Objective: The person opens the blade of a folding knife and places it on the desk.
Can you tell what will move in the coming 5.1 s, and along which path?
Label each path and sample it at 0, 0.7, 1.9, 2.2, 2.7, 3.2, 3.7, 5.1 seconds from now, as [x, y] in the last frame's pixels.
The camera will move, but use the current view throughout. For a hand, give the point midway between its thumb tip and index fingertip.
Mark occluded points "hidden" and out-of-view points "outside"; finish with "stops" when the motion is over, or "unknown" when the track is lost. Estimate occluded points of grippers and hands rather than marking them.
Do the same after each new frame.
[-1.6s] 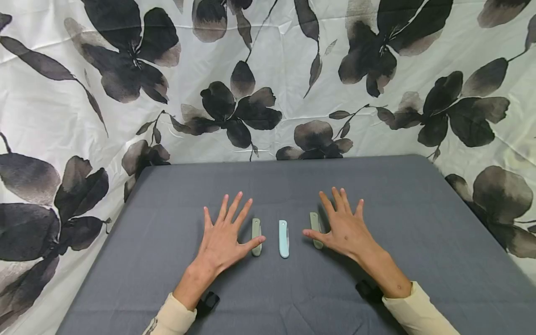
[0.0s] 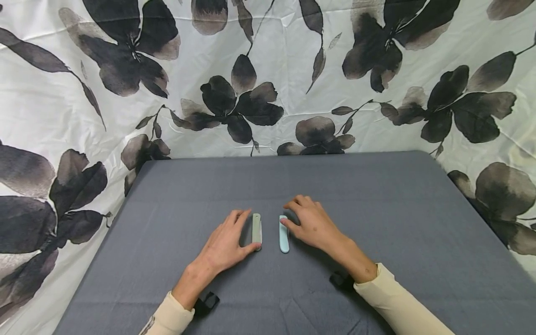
pale green folding knife: [257, 232] [257, 232] [257, 232] [256, 233] [255, 233] [257, 228] [257, 220] [253, 221]
left hand: [262, 227] [262, 234] [261, 238] [261, 239] [262, 239] [264, 235] [263, 227] [257, 216]
right hand: [288, 215] [277, 217] [267, 217] [265, 218] [263, 222] [264, 217] [264, 210] [261, 209]

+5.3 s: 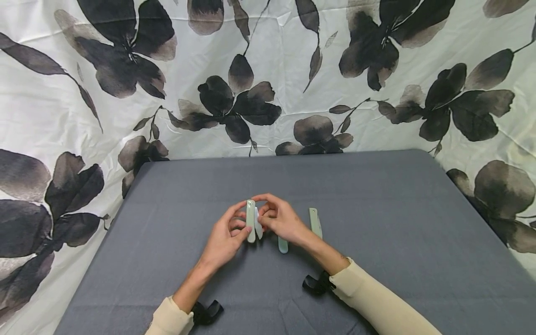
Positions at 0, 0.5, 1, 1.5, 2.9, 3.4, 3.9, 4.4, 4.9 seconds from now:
pale green folding knife: [252, 221] [251, 222] [249, 219] [250, 219] [245, 227] [246, 227] [246, 227] [245, 230] [246, 233]
left hand: [256, 216] [254, 218] [251, 215] [252, 215] [247, 228] [248, 229] [248, 230] [247, 233] [247, 236]
right hand: [260, 209] [262, 211] [262, 215] [264, 215] [267, 221] [269, 221] [269, 221] [270, 224] [269, 226]

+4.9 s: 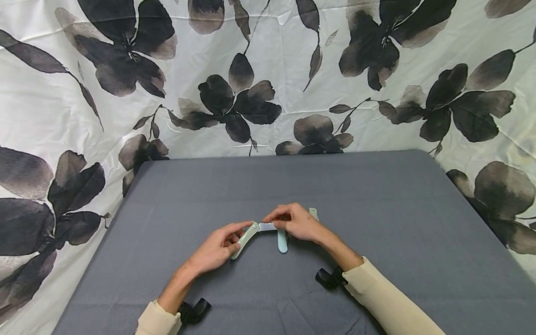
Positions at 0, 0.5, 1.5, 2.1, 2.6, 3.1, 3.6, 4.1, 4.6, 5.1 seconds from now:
pale green folding knife: [251, 232] [253, 237] [255, 245] [257, 232] [254, 232] [255, 229] [252, 228] [247, 229] stops
left hand: [253, 235] [254, 239] [254, 246] [257, 242] [257, 244] [259, 243] [258, 244] stops
right hand: [274, 223] [275, 227] [274, 231] [271, 206] [268, 200] [266, 199] [264, 201] [258, 202] stops

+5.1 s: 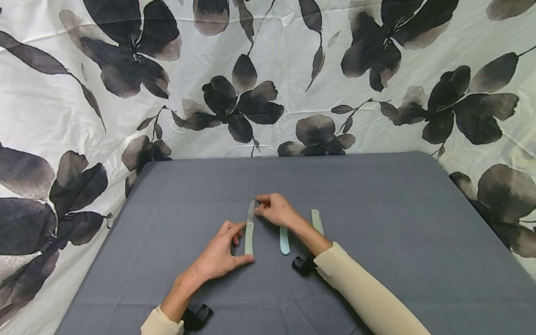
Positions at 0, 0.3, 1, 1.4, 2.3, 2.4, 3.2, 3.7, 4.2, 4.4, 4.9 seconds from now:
pale green folding knife: [250, 230] [252, 206] stops
light blue folding knife: [284, 237] [284, 237] [284, 237] [284, 237] [284, 228] [284, 229] [281, 225] [277, 214] [279, 214] [277, 216] [274, 218]
left hand: [257, 241] [262, 235] [279, 237] [284, 239] [289, 235] [289, 235] [286, 229] [282, 220] [284, 218] [281, 216] [279, 215]
right hand: [262, 205] [273, 205] [290, 212] [290, 215] [290, 216] [290, 216] [287, 213] [286, 206] [286, 207] stops

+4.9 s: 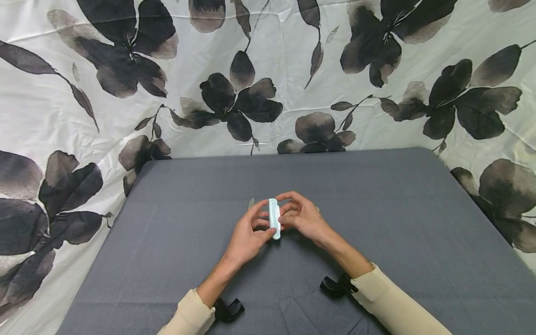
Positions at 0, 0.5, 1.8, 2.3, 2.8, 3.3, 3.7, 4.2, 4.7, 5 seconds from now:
light blue folding knife: [274, 219] [276, 221] [274, 218] [274, 225] [275, 222] [276, 214] [276, 216] [278, 221] [280, 227] [279, 229]
left hand: [279, 216] [279, 218] [275, 215] [275, 223] [276, 223] [278, 217] [279, 219] [280, 226] [279, 232] [278, 234]
right hand: [283, 208] [285, 210] [288, 214] [291, 220] [295, 217] [298, 209] [300, 210] [301, 216] [301, 220] [300, 221]

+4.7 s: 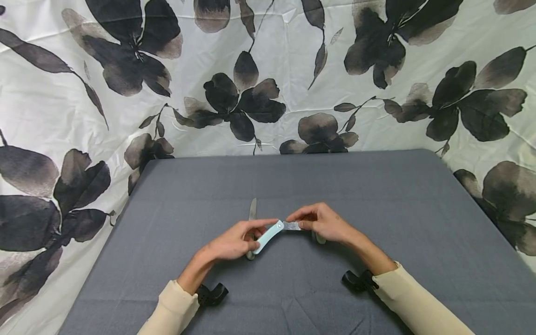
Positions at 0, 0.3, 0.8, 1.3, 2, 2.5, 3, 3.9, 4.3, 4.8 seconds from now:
light blue folding knife: [276, 229] [275, 231] [276, 237] [277, 243] [282, 226] stops
left hand: [275, 234] [274, 236] [275, 240] [275, 244] [282, 235] [286, 236] [291, 240] stops
right hand: [299, 223] [298, 225] [298, 228] [298, 232] [301, 199] [303, 193] [302, 197] [296, 200] stops

